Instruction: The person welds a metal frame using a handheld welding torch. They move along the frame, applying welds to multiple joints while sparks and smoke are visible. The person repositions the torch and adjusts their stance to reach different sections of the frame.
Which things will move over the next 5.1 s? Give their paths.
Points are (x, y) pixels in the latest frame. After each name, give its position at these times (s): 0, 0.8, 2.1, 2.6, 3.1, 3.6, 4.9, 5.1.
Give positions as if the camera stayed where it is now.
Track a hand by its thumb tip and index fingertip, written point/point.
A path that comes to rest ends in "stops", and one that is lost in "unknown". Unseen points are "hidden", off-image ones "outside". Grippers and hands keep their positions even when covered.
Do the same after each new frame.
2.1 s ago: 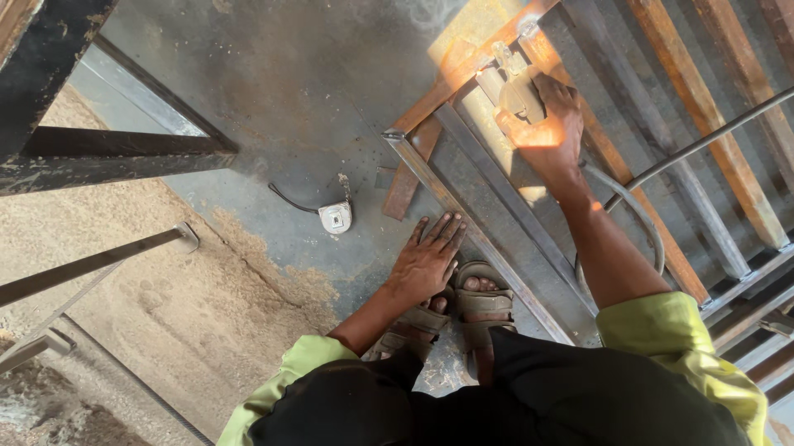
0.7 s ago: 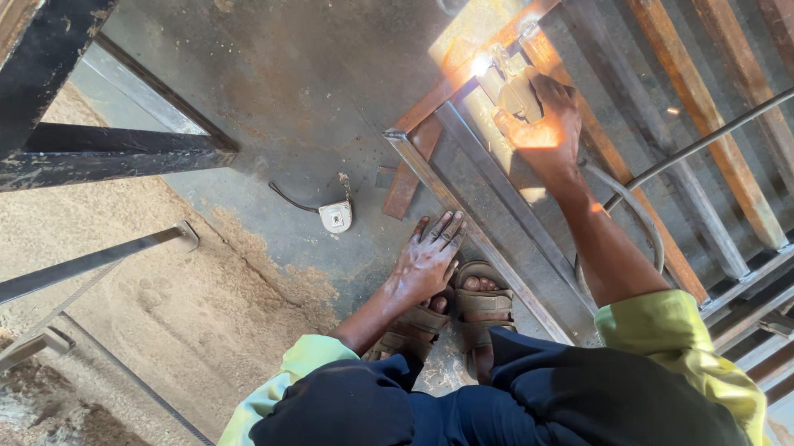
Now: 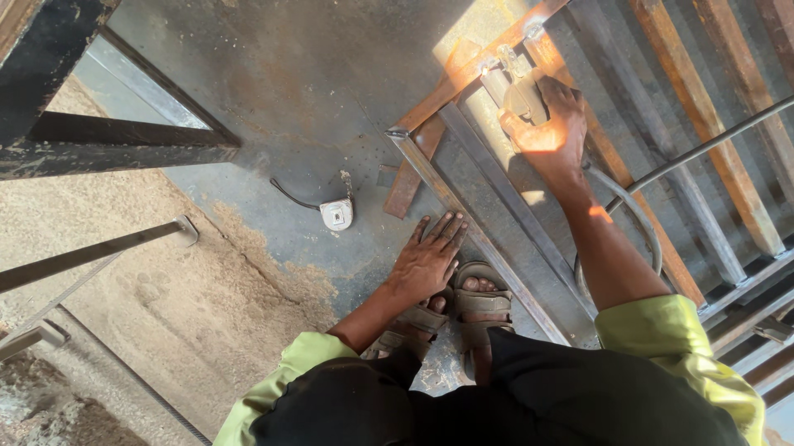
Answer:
welding electrode holder with cable: (525, 97) (527, 92) (584, 96) (714, 259) (724, 356) (732, 387) (545, 90) (536, 94)
thin gray welding rod: hidden hidden hidden hidden hidden hidden (305, 252) (316, 269)
left hand: (458, 261)/(462, 223) (457, 263)/(463, 224) (455, 260)/(462, 225) (727, 57)/(715, 9) outside unknown
right hand: (506, 116)/(534, 82) (509, 115)/(538, 76) (559, 111)/(601, 71) (726, 232)/(721, 219) (713, 344)/(712, 331) (745, 365)/(727, 352) (541, 133)/(566, 71) (515, 134)/(557, 73)

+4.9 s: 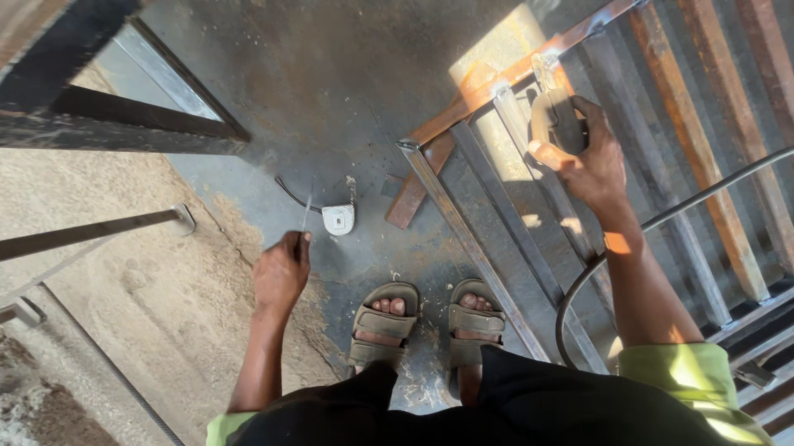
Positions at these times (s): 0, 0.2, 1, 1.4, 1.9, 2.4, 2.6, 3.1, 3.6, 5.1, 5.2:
welding electrode holder with cable: (555, 114) (545, 117) (536, 126) (538, 122) (647, 72) (548, 118) (543, 119) (542, 121) (541, 120) (539, 120) (529, 126)
thin gray welding rod: (299, 251) (308, 270) (303, 254) stops
left hand: (307, 234)/(302, 247) (315, 254)/(308, 259) (311, 246)/(306, 249) (310, 247)/(306, 249) (313, 246)/(310, 245) (307, 248)/(304, 250) (309, 249)/(304, 250) (310, 247)/(306, 248) (306, 254)/(301, 272) (310, 247)/(307, 249) (310, 248)/(308, 253)
right hand: (546, 156)/(576, 98) (520, 154)/(567, 98) (520, 159)/(549, 111) (526, 155)/(570, 98) (627, 129)/(669, 41) (557, 147)/(568, 100) (555, 153)/(563, 101) (551, 153)/(563, 102) (529, 153)/(556, 94) (535, 155)/(552, 102) (527, 156)/(548, 102)

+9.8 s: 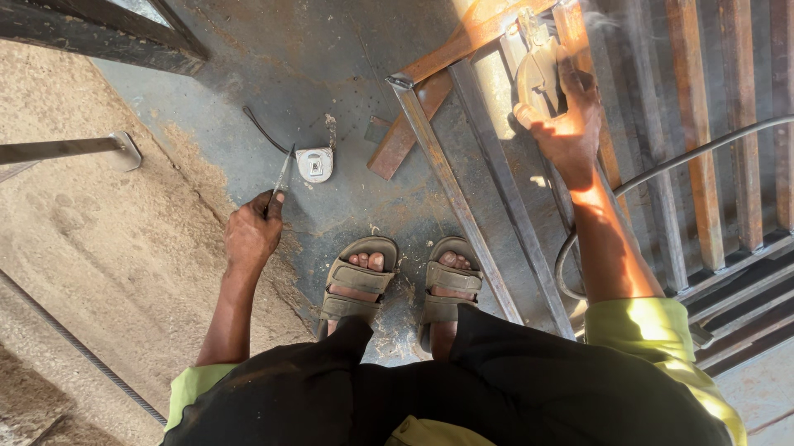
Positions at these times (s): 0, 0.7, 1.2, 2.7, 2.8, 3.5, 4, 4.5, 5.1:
welding electrode holder with cable: (540, 76) (539, 78) (537, 78) (715, 137) (600, 229) (565, 246) (542, 230) (537, 225) (607, 217)
thin gray welding rod: (273, 198) (273, 198) (273, 199) (282, 181) (299, 159) (415, 156) (382, 158) (379, 166) (466, 126)
left hand: (278, 198)/(276, 201) (278, 198)/(276, 200) (279, 198)/(275, 200) (360, 162)/(359, 155) (397, 159)/(390, 149) (517, 195)/(523, 183) (507, 192)/(501, 182) (495, 196)/(517, 164) (459, 134)/(422, 115)
right hand: (533, 112)/(562, 55) (528, 113)/(557, 67) (521, 113)/(560, 60) (699, 153)/(697, 132) (628, 205)/(615, 180) (583, 267)/(546, 224) (544, 239)/(535, 213) (539, 232)/(522, 212) (631, 239)/(594, 193)

